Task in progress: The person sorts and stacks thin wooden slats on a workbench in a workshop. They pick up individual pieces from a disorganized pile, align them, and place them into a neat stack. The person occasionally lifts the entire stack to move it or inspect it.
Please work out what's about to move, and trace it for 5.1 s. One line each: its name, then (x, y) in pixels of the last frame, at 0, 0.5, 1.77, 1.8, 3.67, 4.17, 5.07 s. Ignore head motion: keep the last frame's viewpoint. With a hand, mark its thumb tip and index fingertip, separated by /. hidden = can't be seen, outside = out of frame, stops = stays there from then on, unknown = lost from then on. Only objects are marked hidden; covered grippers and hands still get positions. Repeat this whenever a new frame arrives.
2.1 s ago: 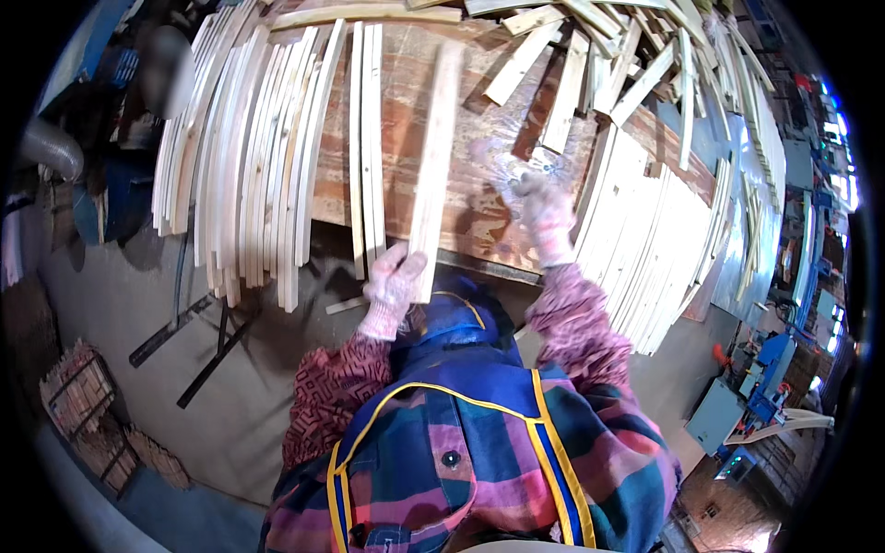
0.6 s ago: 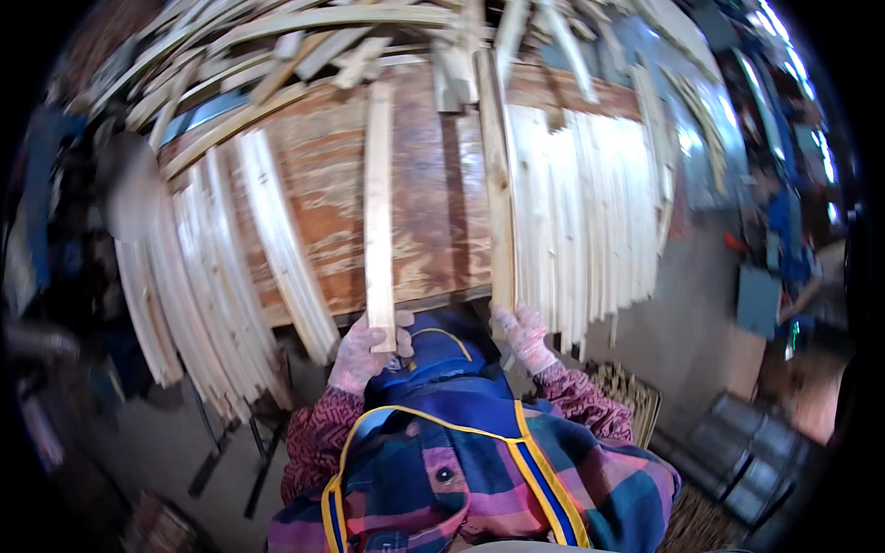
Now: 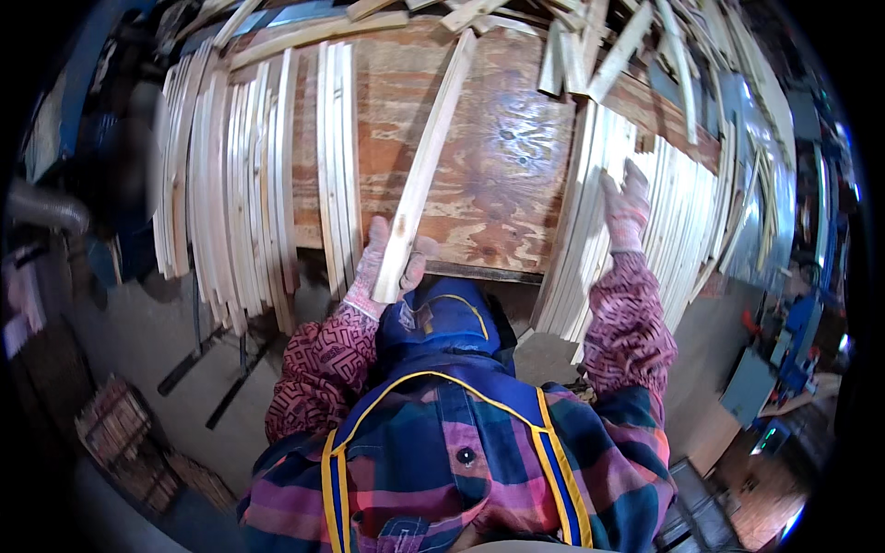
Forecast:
pale wooden slat with a knot: (426, 166) (396, 162) (319, 171) stops
orange-brown wooden slat: hidden hidden (371, 176) (353, 180) (374, 150) (294, 161) (289, 182)
pale wooden slat: hidden hidden hidden hidden (476, 118) (437, 144) (398, 180)
tan wooden slat: hidden hidden hidden hidden (356, 111) (356, 111) (439, 119)
left hand: (375, 223)/(427, 231) (409, 254)/(409, 238) (346, 296)/(377, 276) (328, 288)/(367, 269) (385, 209)/(393, 188) (311, 262)/(292, 241) (411, 266)/(397, 239)
right hand: (605, 176)/(628, 160) (544, 69)/(577, 64) (509, 62)/(535, 42) (499, 75)/(527, 57) (451, 153)/(436, 132) (457, 201)/(440, 176) (466, 189)/(507, 155)

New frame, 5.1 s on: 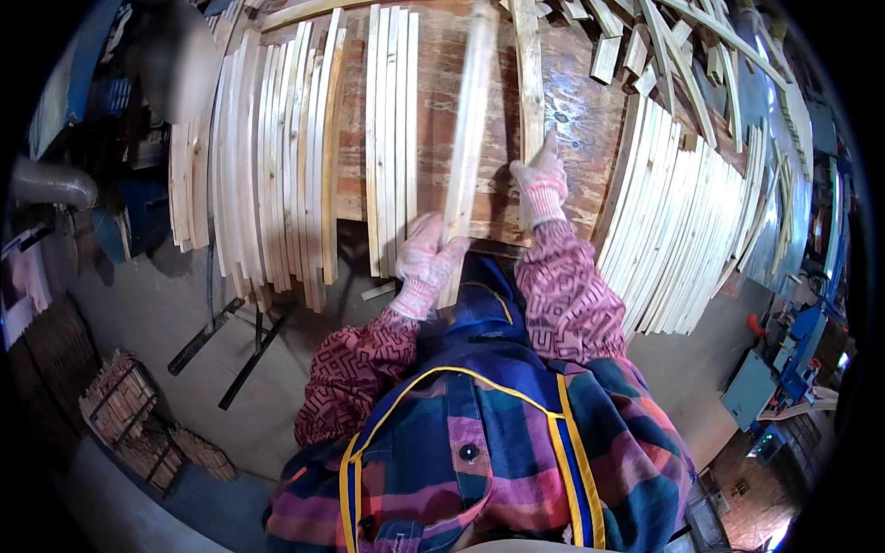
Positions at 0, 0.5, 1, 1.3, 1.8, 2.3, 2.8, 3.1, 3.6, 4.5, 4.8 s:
pale wooden slat: (467, 149) (421, 140) (440, 118) (440, 118) hidden hidden hidden hidden hidden hidden hidden
tan wooden slat: (530, 90) (615, 155) hidden hidden hidden hidden hidden hidden hidden hidden hidden
yellowish wooden slat: hidden hidden outside outside (437, 34) (453, 101) (439, 120) (439, 120) hidden hidden hidden
pale wooden slat: hidden hidden hidden hidden outside outside (462, 39) (452, 89) (465, 53) (465, 53) hidden
yellowish wooden slat: hidden hidden hidden hidden hidden hidden outside outside outside (471, 81) (492, 68)
wide wooden slat: hidden hidden hidden hidden hidden hidden hidden hidden hidden (561, 23) (552, 40)
left hand: (461, 241)/(446, 212) (419, 193)/(366, 149) (422, 199)/(371, 155) (437, 188)/(387, 148) (460, 52)/(485, 57) (468, 205)/(453, 171) (503, 118)/(474, 102) (455, 209)/(438, 178) (501, 66)/(474, 46) (466, 210)/(453, 172) (530, 107)/(497, 91)
right hand: (515, 166)/(556, 135) (565, 230)/(574, 217) (730, 164)/(750, 162) (568, 1)/outside outside (556, 10)/outside (567, 27)/(573, 10) outside outside (591, 85)/(571, 93) (568, 102)/(551, 108)

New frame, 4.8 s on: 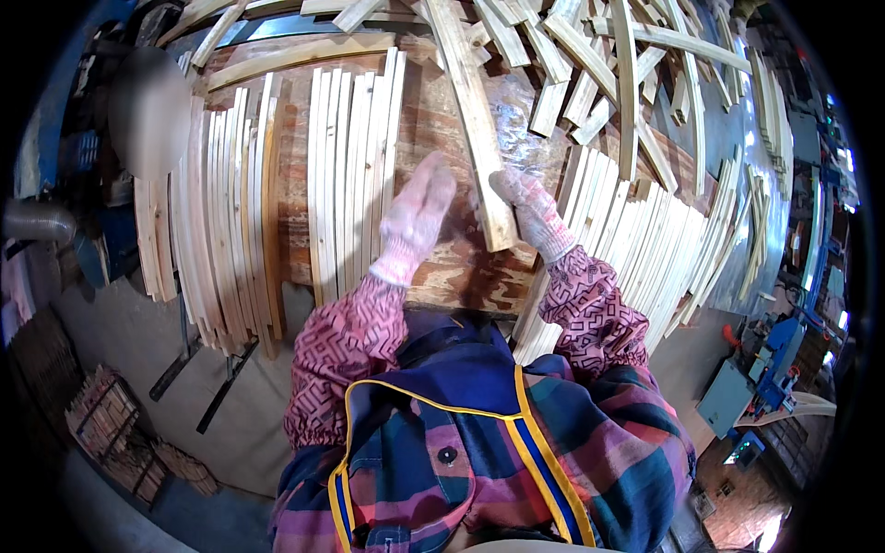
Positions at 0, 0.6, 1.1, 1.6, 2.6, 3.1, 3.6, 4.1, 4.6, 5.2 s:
wide wooden slat: (473, 118) (311, 130) (283, 190) (283, 190) hidden hidden hidden hidden hidden hidden
long wooden slat: (626, 83) (647, 33) (587, 167) (459, 146) (186, 194) (178, 178) (172, 173) hidden hidden hidden
pale wooden slat: (615, 94) (615, 94) (615, 94) (619, 97) (470, 192) (490, 196) (487, 199) (405, 225) hidden hidden
bundle of pale wooden slats: (348, 180) (348, 180) (348, 180) (348, 180) (348, 180) (348, 180) (348, 180) (360, 225) (374, 189) (401, 296)
left hand: (450, 188)/(427, 161) (315, 258)/(305, 240) (306, 239)/(276, 209) (446, 198)/(452, 172) (206, 257)/(191, 235) (166, 224)/(144, 201) (153, 216)/(133, 205) (332, 164)/(311, 140) (311, 184)/(294, 140) (327, 275)/(362, 246)
right hand: (495, 176)/(480, 178) (637, 83)/(645, 94) (603, 153)/(571, 127) (601, 109)/(624, 93) (467, 214)/(448, 206) (474, 259)/(498, 236) (459, 239)/(497, 219) (398, 172)/(427, 168) (410, 176)/(442, 117) (477, 309)/(501, 287)

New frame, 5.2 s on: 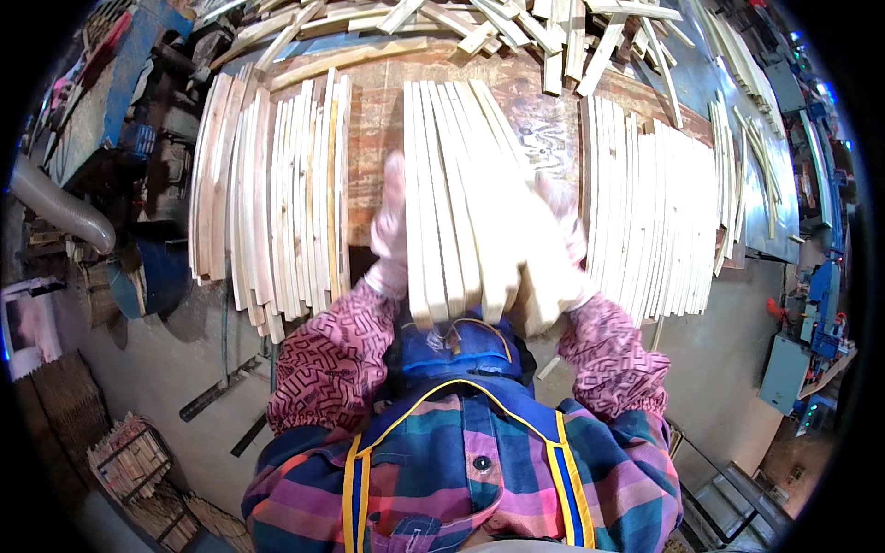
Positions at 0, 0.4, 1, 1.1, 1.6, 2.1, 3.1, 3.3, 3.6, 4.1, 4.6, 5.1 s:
bundle of pale wooden slats: (470, 200) (456, 211) (441, 201) (434, 204) (459, 227) (462, 214) (692, 220) (700, 204) stops
pale wooden slat: hidden hidden hidden hidden hidden hidden hidden hidden hidden (446, 74) (438, 90) (420, 188)
pale knotty wooden slat: hidden hidden hidden hidden hidden hidden hidden hidden outside outside outside (491, 80)
left hand: (402, 179)/(430, 160) (409, 249)/(411, 221) (398, 279)/(414, 264) (391, 291)/(384, 264) (408, 288)/(388, 250) (457, 292)/(429, 239) (690, 282)/(669, 241) (682, 282)/(677, 246) (574, 236)/(565, 204) (442, 108)/(446, 101) (450, 122)/(442, 112) (432, 182)/(406, 158)
right hand: (539, 226)/(554, 198) (516, 248)/(507, 222) (399, 227)/(434, 193) (395, 239)/(422, 213) (469, 158)/(469, 146) (469, 257)/(490, 228) (707, 252)/(702, 249) (713, 237)/(723, 233) (584, 124)/(595, 98) (477, 145)/(478, 145) (487, 29)/(488, 16) (496, 107)/(486, 118)

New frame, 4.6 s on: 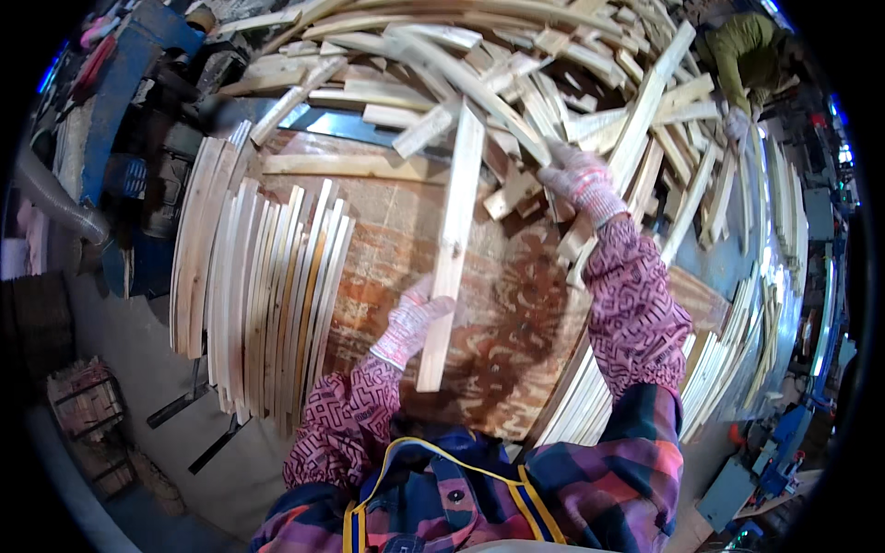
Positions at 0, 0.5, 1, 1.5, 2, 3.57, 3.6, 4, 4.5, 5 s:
pale wooden slat: (452, 246) (387, 337) stops
pale knotty wooden slat: (481, 94) (518, 257) (421, 277) (395, 323) stops
pinkish wooden slat: hidden (618, 194) (635, 179) (477, 223) (236, 285) (223, 289) (224, 290) (226, 286) (199, 304) (224, 325)
long yellowish wooden slat: hidden hidden hidden hidden (605, 221) (548, 271) (545, 271) (525, 289) (520, 311) (520, 311)
left hand: (450, 300)/(448, 272) (411, 356)/(391, 324) (396, 369)/(375, 331) (438, 336)/(434, 311) (261, 354)/(244, 331) (237, 330)/(221, 319) (232, 336)/(219, 327) (228, 355)/(223, 346) (219, 381)/(238, 381) (244, 403)/(265, 409)
right hand: (542, 173)/(552, 146) (509, 294)/(496, 290) (578, 241)/(608, 233) (600, 174)/(619, 158) (533, 284)/(590, 265) (442, 359)/(464, 331) (443, 358)/(465, 331) (409, 349)/(423, 320) (336, 351)/(343, 321) (256, 347)/(282, 304)

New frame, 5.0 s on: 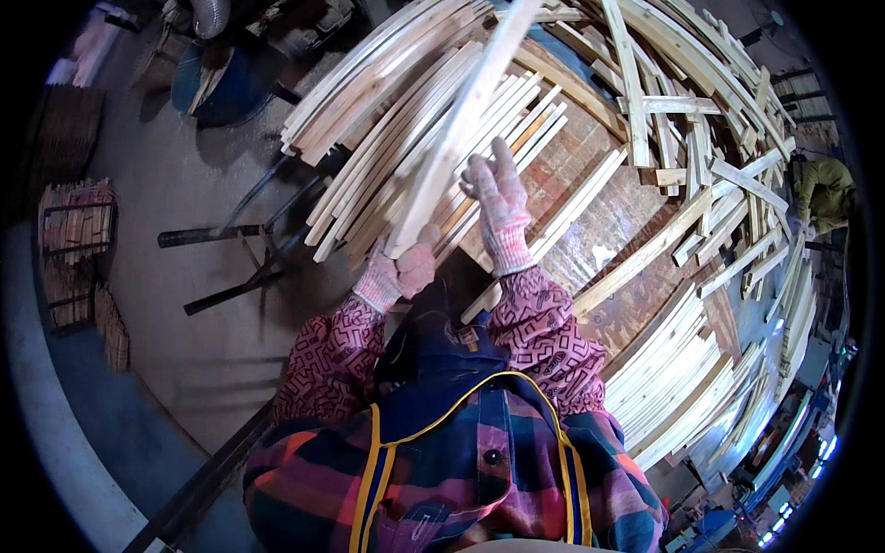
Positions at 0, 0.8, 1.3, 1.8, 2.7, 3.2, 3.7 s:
pinkish wooden slat: (463, 122) (428, 111) hidden hidden hidden hidden hidden
bundle of pinkish wooden slats: (422, 159) (441, 160) (455, 156) (435, 160) (735, 295) (636, 507) (635, 530)
left hand: (393, 223)/(435, 234) (400, 162)/(386, 115) (429, 168)/(399, 123) (448, 127)/(415, 75) (637, 376)/(680, 270) (634, 529)/(665, 520) (636, 551)/(652, 546)
right hand: (475, 163)/(498, 146) (451, 197)/(489, 190) (457, 171)/(503, 182) (461, 143)/(530, 116) (633, 368)/(667, 337) (604, 483)/(609, 476) (607, 512)/(607, 510)

